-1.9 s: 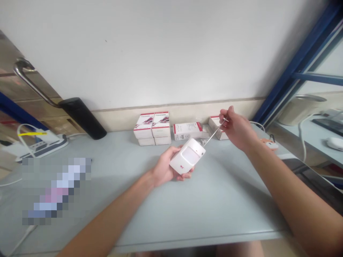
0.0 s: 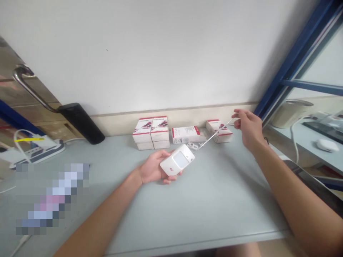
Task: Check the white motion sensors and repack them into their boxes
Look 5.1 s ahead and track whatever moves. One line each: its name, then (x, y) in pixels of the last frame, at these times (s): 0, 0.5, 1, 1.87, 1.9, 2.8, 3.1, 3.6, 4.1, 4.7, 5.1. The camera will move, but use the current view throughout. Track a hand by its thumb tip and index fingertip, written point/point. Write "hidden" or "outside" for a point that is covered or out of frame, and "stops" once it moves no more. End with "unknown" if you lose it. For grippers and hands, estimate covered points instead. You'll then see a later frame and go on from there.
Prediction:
white motion sensor: (177, 161) (177, 160) (178, 161) (180, 160) (179, 160) (173, 155) (172, 155) (173, 153) (174, 153) (172, 149) (170, 148)
left hand: (171, 154)/(184, 163) (172, 154)/(184, 164) (173, 154)/(184, 165) (175, 152)/(185, 164) (175, 152)/(185, 164) (167, 148)/(177, 156) (167, 148)/(178, 155) (167, 148)/(179, 155) (168, 148)/(179, 155) (167, 145)/(178, 148) (166, 146)/(176, 147)
right hand: (237, 111)/(233, 112) (238, 111)/(235, 112) (240, 110)/(237, 110) (242, 112)/(250, 109) (242, 112)/(250, 109) (206, 126)/(206, 128) (189, 143)/(186, 146) (191, 140)/(185, 139) (204, 122)/(203, 123) (216, 126)/(219, 126) (214, 130)/(216, 128)

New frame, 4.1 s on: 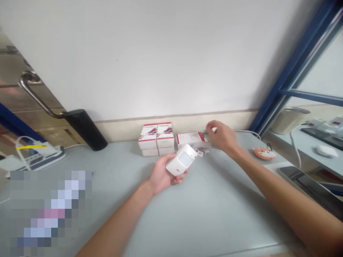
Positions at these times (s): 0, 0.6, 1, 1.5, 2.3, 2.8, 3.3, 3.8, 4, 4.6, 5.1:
white motion sensor: (182, 160) (180, 156) (178, 155) (182, 158) (188, 165) (189, 162) (193, 159) (191, 157) (191, 157) (192, 158) (181, 153)
clear plastic bag: (203, 137) (206, 136) (204, 137) (200, 139) (201, 142) (198, 142) (194, 139) (192, 150) (191, 153) (192, 158) (183, 153)
left hand: (176, 155)/(187, 162) (175, 152)/(186, 155) (174, 153)/(184, 154) (177, 154)/(188, 158) (184, 157)/(196, 155) (184, 155)/(190, 153) (189, 158)/(189, 155) (191, 162)/(192, 154) (191, 168)/(192, 158) (199, 173)/(193, 160) (185, 151)/(184, 146)
right hand: (209, 129)/(208, 129) (221, 133)/(225, 132) (219, 136)/(221, 135) (216, 138)/(218, 136) (216, 139)/(216, 136) (211, 138)/(211, 132) (197, 151)/(192, 150) (193, 169)/(191, 161) (194, 173)/(189, 162) (191, 176)/(188, 164) (194, 162)/(196, 171)

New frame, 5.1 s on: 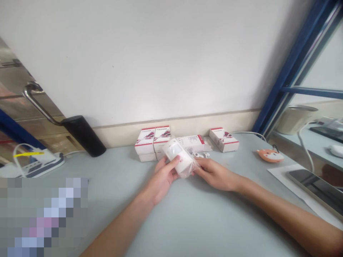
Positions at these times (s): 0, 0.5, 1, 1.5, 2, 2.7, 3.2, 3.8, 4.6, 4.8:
white motion sensor: (178, 157) (174, 155) (173, 153) (173, 157) (178, 153) (189, 156) (183, 159) (177, 156) (227, 123) (229, 123)
clear plastic bag: (180, 158) (177, 156) (177, 154) (176, 159) (180, 153) (190, 156) (185, 157) (177, 156) (227, 123) (229, 123)
left hand: (181, 155)/(182, 150) (179, 155)/(176, 146) (182, 156)/(177, 147) (184, 159)/(177, 148) (182, 157)/(169, 139) (189, 163)/(178, 151) (171, 149)/(186, 169) (169, 148)/(173, 165) (206, 132)/(201, 123) (202, 146)/(201, 130)
right hand: (192, 167)/(195, 177) (194, 158)/(195, 151) (199, 153)/(184, 153) (190, 158)/(188, 161) (199, 150)/(200, 155) (207, 149)/(207, 149) (202, 148)/(198, 143) (196, 169)/(189, 155) (216, 134)/(232, 111) (220, 130)/(238, 109)

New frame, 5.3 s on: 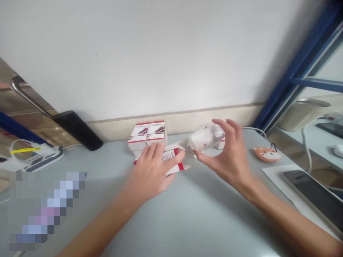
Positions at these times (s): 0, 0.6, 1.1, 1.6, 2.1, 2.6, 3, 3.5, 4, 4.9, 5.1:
white motion sensor: (206, 138) (190, 155) (187, 153) (183, 157) (163, 183) hidden hidden hidden hidden hidden hidden
clear plastic bag: (206, 138) (190, 155) (187, 153) (183, 157) (163, 183) hidden hidden hidden hidden hidden hidden
red and white sensor box: (162, 160) (147, 166) (163, 177) (171, 180) (164, 181) (168, 173) (177, 180) stops
small white mounting bracket: hidden hidden hidden hidden hidden (193, 153) (179, 154) (178, 161) (181, 165) (179, 159) (179, 161)
left hand: (168, 166)/(179, 154) (158, 170)/(168, 155) (171, 174)/(178, 161) (172, 178)/(175, 162) (175, 180)/(163, 166) (170, 177)/(160, 163) (176, 184)/(172, 176) (173, 180)/(172, 164) (174, 183)/(175, 167) (173, 178)/(167, 161) (173, 179)/(169, 164)
right hand: (195, 151)/(211, 122) (185, 170)/(192, 143) (186, 168)/(179, 147) (185, 178)/(178, 148) (172, 206)/(158, 177) (193, 157)/(191, 152) (190, 165)/(180, 161) (188, 171)/(175, 163) (205, 146)/(198, 137) (191, 162)/(186, 156) (193, 157)/(183, 142)

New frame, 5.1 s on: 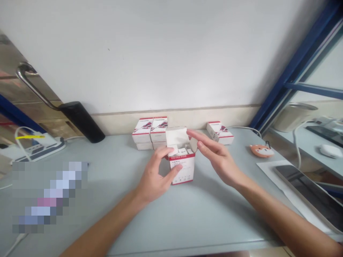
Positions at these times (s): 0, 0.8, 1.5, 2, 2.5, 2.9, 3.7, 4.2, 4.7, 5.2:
red and white sensor box: (182, 166) (185, 167) (185, 166) (185, 165) (173, 152) (183, 139) (181, 135) (160, 123) (141, 122) (140, 123)
left hand: (177, 166)/(174, 151) (181, 171)/(180, 154) (179, 170)/(177, 153) (181, 170)/(182, 155) (159, 146)/(156, 140) (158, 153)/(153, 134) (145, 142)/(134, 130) (145, 143)/(135, 131) (147, 144)/(138, 134) (146, 145)/(139, 134)
right hand: (197, 145)/(188, 132) (189, 159)/(183, 157) (187, 163)/(180, 156) (188, 164)/(183, 156) (183, 169)/(182, 143) (198, 138)/(192, 139) (187, 156)/(186, 145) (163, 137)/(155, 124) (135, 133)/(130, 128) (200, 131)/(198, 123)

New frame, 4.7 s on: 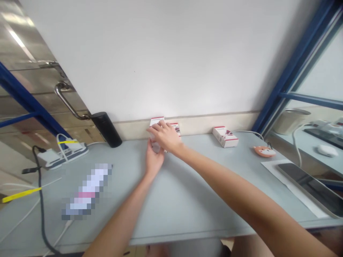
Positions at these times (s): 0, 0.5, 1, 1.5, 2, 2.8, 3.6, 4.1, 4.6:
red and white sensor box: (225, 136) (225, 136) (216, 133) (192, 150) (195, 149) stops
left hand: (162, 146)/(153, 138) (162, 147)/(155, 138) (174, 153)/(170, 143) (194, 164)/(185, 143) (192, 168)/(188, 144) (190, 168)/(192, 151) (189, 163)/(192, 154) (189, 159)/(193, 148) (188, 161)/(196, 153)
right hand: (154, 136)/(149, 132) (208, 134)/(206, 127) (216, 130)/(216, 128) (196, 146)/(193, 142) (198, 146)/(202, 148) (206, 141)/(207, 152) (210, 133)/(206, 154) (210, 144)/(197, 143) (206, 151)/(207, 154)

